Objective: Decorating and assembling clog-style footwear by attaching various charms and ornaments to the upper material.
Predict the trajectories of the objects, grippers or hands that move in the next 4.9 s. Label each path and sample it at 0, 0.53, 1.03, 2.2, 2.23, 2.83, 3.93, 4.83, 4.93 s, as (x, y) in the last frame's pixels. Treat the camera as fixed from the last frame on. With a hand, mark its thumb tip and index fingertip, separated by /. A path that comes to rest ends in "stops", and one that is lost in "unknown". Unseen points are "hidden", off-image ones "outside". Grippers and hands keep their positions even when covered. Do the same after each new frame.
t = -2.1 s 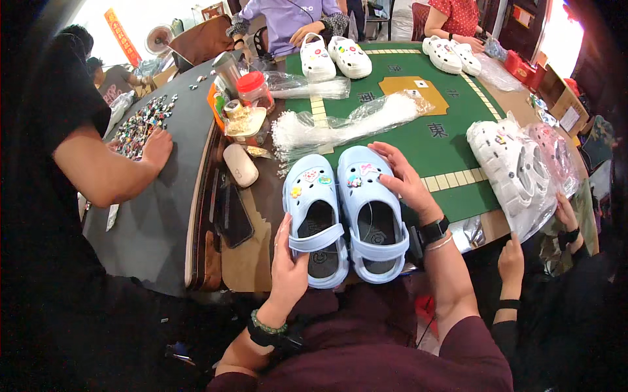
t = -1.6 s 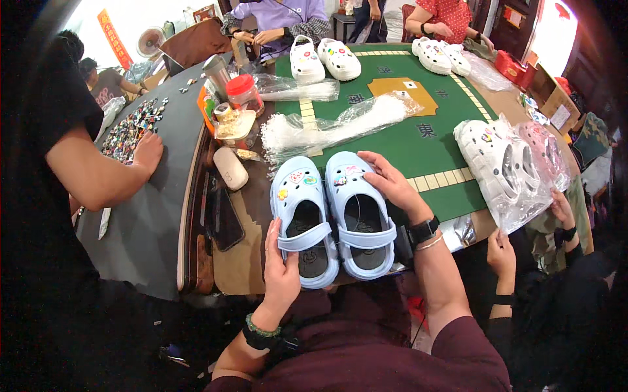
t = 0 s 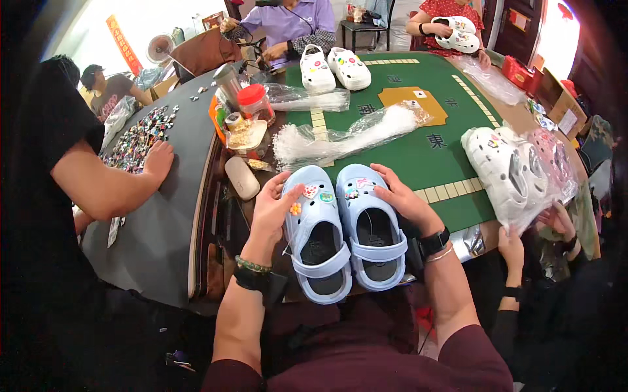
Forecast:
light blue clog with flower and heart charms: (317, 231) (323, 233) (327, 241) (327, 239) (326, 239) (317, 225) (306, 220) (307, 213) (307, 211)
light blue clog with pink bow and cartoon charms: (371, 224) (389, 267) (389, 267) (389, 267) (389, 267) (389, 267) (365, 229) stops
left hand: (303, 187)/(292, 173) (321, 208)/(276, 153) (327, 224)/(267, 157) (325, 237)/(280, 180) (325, 239)/(282, 183) (293, 204)/(278, 188) (346, 269)/(335, 239) (344, 233)/(327, 221) (341, 231)/(328, 222)
right hand: (374, 188)/(371, 168) (377, 188)/(381, 157) (345, 239)/(347, 168) (339, 227)/(345, 166) (339, 226)/(346, 166) (388, 217)/(391, 194) (382, 273)/(398, 234) (380, 258)/(392, 230) (379, 257)/(390, 229)

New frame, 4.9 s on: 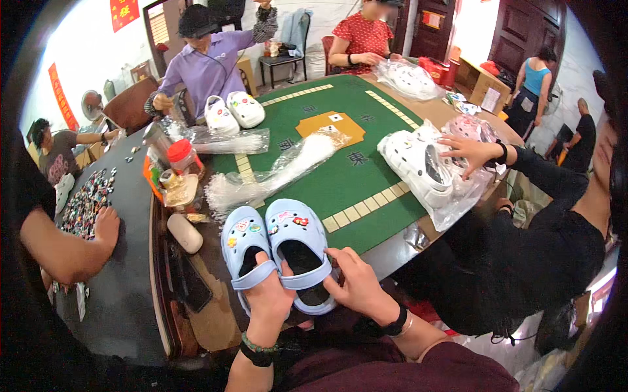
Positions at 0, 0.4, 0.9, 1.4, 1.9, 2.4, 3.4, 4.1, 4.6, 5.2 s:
light blue clog with flower and heart charms: (248, 253) (247, 256) (303, 276) (244, 236) (259, 254) (254, 253) (259, 252) (272, 262) stops
light blue clog with pink bow and cartoon charms: (299, 253) (299, 260) (249, 256) (309, 253) (310, 259) (311, 257) (313, 247) (321, 242) stops
left hand: (284, 263)/(270, 258) (275, 269)/(264, 263) (251, 271)/(253, 262) (278, 264)/(268, 255) (304, 266)/(281, 252) (294, 288)/(279, 271) (289, 315)/(285, 312) (276, 321)/(273, 318) (278, 310)/(275, 306) (266, 294)/(245, 276)
right hand: (326, 278)/(328, 251) (338, 283)/(340, 256) (307, 319)/(309, 269) (338, 283)/(341, 251) (332, 301)/(326, 287) (326, 319)/(319, 312) (280, 303)/(274, 268) (301, 285)/(302, 275) (303, 279)/(294, 261) (295, 280)/(283, 260)

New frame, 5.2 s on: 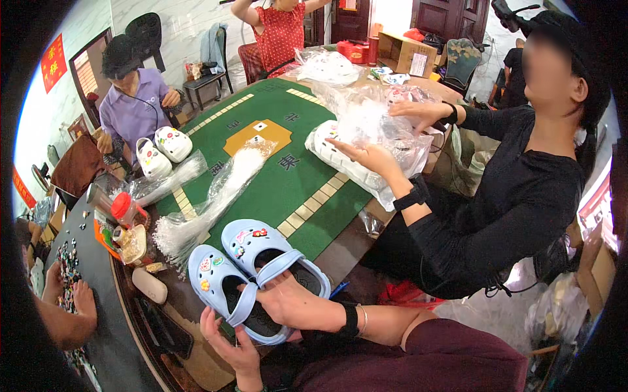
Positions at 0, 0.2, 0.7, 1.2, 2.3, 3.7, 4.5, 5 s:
left hand: (237, 324)/(212, 312) (236, 323)/(207, 307) (240, 327)/(210, 306) (252, 336)/(201, 310) (249, 328)/(206, 298) (226, 328)/(225, 303) (224, 323)/(222, 302) (221, 323)/(220, 304)
right hand: (260, 302)/(242, 286) (264, 302)/(246, 284) (270, 304)/(243, 282) (266, 300)/(242, 276) (289, 303)/(261, 282) (298, 310)/(259, 303) (281, 312)/(252, 293) (282, 313)/(251, 295)

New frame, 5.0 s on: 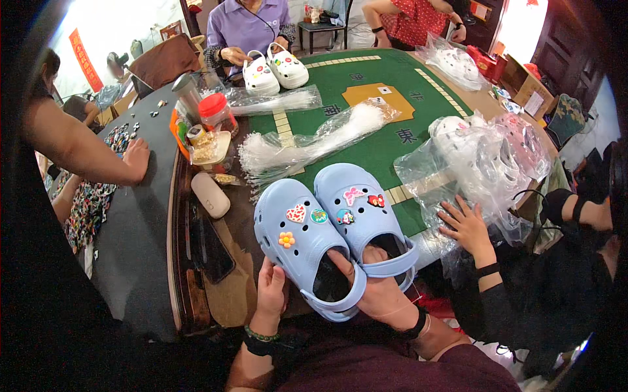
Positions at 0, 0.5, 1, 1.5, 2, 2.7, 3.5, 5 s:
light blue clog with flower and heart charms: (304, 247) (303, 247) (304, 245) (308, 243) (310, 243) (317, 231) (341, 215) (340, 214)
light blue clog with pink bow and cartoon charms: (363, 220) (364, 222) (366, 221) (369, 221) (370, 221) (373, 213) (397, 203) (397, 203)
left hand: (276, 265)/(280, 243) (276, 265)/(278, 242) (274, 261)/(278, 242) (277, 260)/(279, 241) (281, 258)/(285, 243) (284, 257)/(285, 240) (290, 260)/(296, 245) (294, 262)/(298, 249)
right hand: (346, 280)/(330, 251) (346, 281)/(327, 252) (342, 285)/(329, 256) (347, 281)/(333, 251) (350, 278)/(335, 249) (358, 258)/(345, 226) (375, 234)/(364, 207) (373, 240)/(364, 211)

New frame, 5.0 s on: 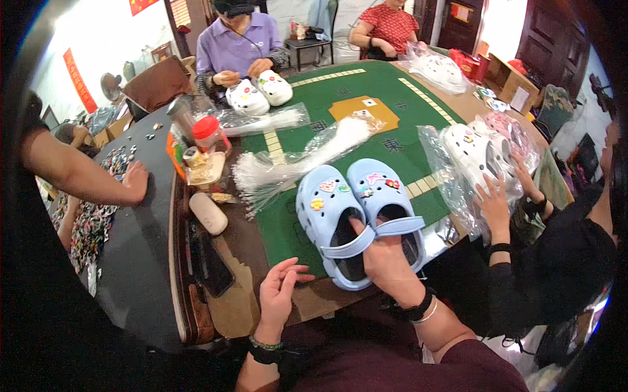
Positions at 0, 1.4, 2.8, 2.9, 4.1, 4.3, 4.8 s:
right hand: (366, 245)/(355, 218) (369, 252)/(359, 222) (366, 253)/(357, 222) (366, 253)/(357, 221) (368, 244)/(363, 211) (360, 248)/(356, 220) (358, 244)/(357, 231)

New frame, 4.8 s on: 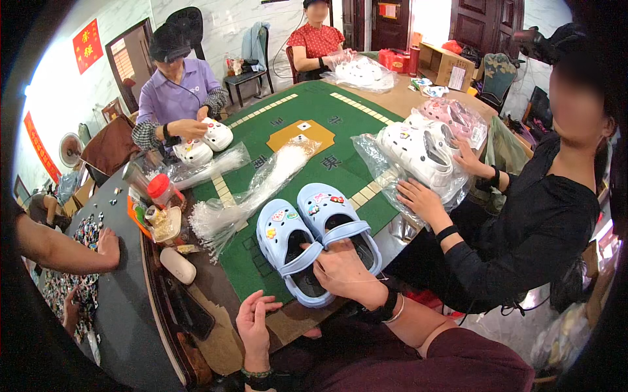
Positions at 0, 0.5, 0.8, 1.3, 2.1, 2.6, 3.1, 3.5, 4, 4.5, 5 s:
light blue clog with flower and heart charms: (291, 250) (291, 251) (289, 248) (290, 252) (288, 249) (278, 232) (288, 248) stops
left hand: (260, 302)/(260, 292) (254, 299)/(257, 290) (250, 296)/(253, 288) (254, 300)/(259, 290) (259, 297)/(256, 284) (336, 220)/(319, 175) (256, 303)/(241, 283) (268, 310)/(254, 290) (272, 308)/(258, 290) stops

